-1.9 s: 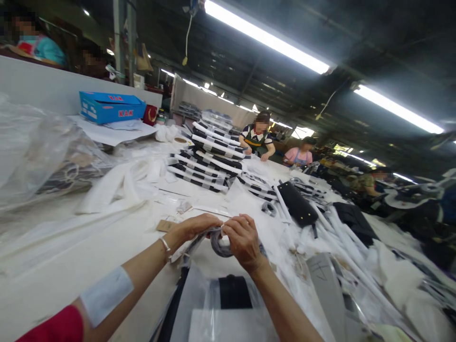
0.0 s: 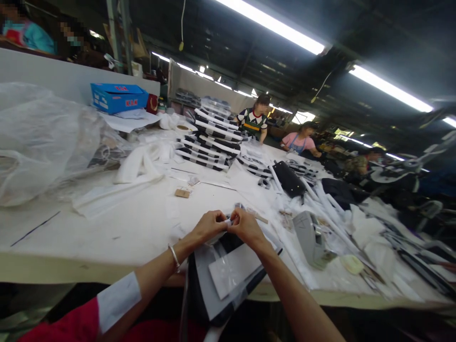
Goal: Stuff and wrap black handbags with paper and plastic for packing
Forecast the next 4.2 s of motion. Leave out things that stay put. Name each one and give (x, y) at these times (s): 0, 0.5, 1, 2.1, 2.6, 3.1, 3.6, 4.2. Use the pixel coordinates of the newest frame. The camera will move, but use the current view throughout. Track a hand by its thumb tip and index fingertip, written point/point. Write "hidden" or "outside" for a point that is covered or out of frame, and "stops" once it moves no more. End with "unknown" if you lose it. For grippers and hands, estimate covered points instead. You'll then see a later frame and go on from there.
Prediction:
right hand: (232, 229)/(231, 222) (294, 217)/(293, 217) (331, 244)/(334, 249) (330, 268)/(336, 274) (237, 224)/(243, 218) (227, 227)/(233, 230) stops

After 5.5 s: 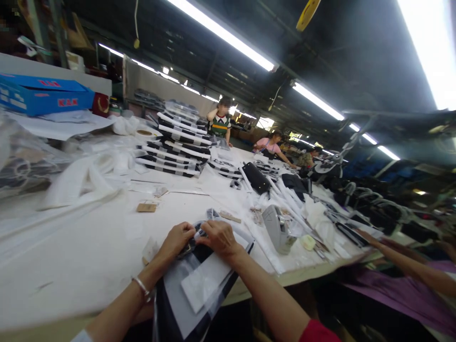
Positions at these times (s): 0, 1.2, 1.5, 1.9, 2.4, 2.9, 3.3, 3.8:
black handbag wrapped in white paper with coiled strap: (201, 280) (209, 267) (209, 267) (209, 267) (212, 266) (209, 261) (209, 256) (232, 237)
left hand: (195, 232)/(193, 235) (175, 211)/(175, 199) (157, 217)/(158, 212) (164, 230)/(164, 234) (173, 235)/(169, 235) (153, 245)/(160, 236) (148, 246)/(153, 246) (177, 244)/(179, 244)
right hand: (195, 238)/(203, 232) (215, 207)/(215, 199) (253, 228)/(252, 230) (252, 285)/(243, 288) (238, 268)/(232, 281) (229, 253)/(229, 264) (226, 246)/(227, 250) (248, 229)/(251, 226)

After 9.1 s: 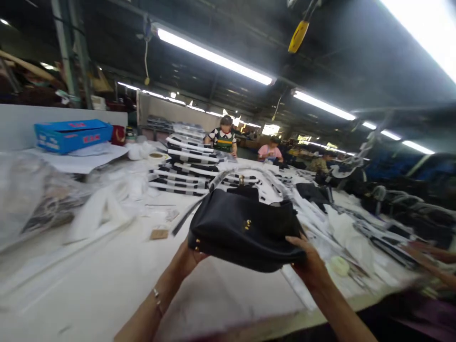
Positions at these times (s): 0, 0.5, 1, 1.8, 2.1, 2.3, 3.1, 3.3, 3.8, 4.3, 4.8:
black handbag with gold clasp: (244, 228) (213, 287) (213, 296) (208, 290) (209, 289) (207, 288) (207, 280) stops
left hand: (199, 227)/(206, 229) (176, 279)/(174, 261) (168, 271)/(173, 257) (211, 335)/(210, 291) (213, 323)/(209, 292) (209, 320)/(209, 292) (200, 304)/(209, 280) (197, 296)/(212, 278) (200, 324)/(217, 300) (203, 332)/(216, 303) (206, 314)/(219, 295)
right hand: (284, 234)/(283, 217) (255, 268)/(254, 255) (234, 333)/(212, 313) (228, 278)/(221, 269) (216, 280)/(214, 282) (215, 281)/(215, 283) (230, 318)/(224, 272) (230, 308)/(221, 273) (223, 314)/(219, 278) (221, 341)/(225, 280) (242, 225)/(239, 220)

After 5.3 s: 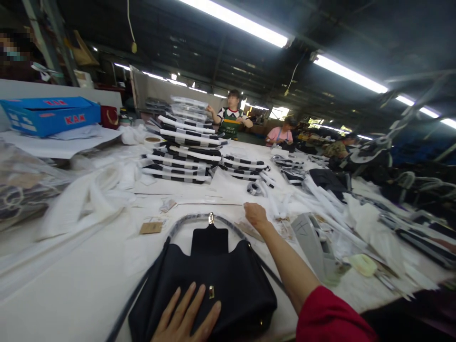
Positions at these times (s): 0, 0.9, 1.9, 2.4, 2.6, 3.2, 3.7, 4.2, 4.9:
white wrapping paper sheet: (235, 201) (204, 267) (207, 271) (209, 273) (209, 272) (209, 269) (210, 264) (209, 268) (208, 271)
right hand: (247, 206)/(246, 208) (230, 302)/(220, 287) outside/(205, 295) (211, 337)/(213, 286) outside/(211, 287) outside/(210, 287) (213, 341)/(209, 297) (212, 341)/(211, 305) outside/(211, 299)

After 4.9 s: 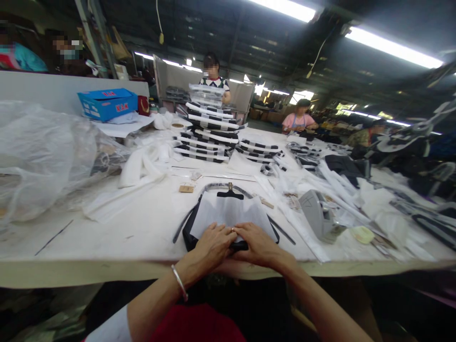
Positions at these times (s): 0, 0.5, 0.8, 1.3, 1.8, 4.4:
white wrapping paper sheet: (229, 215) (227, 221) (228, 220) (229, 219) (228, 220) (228, 224)
left hand: (233, 249)/(236, 239) (233, 254)/(238, 234) (227, 216)/(230, 215) (221, 210)/(225, 212) (228, 214)/(228, 212) (221, 204)/(219, 197)
right hand: (237, 253)/(232, 230) (224, 220)/(222, 209) (227, 219)/(221, 212) (232, 211)/(229, 211) (231, 211)/(230, 211) (235, 201)/(240, 188)

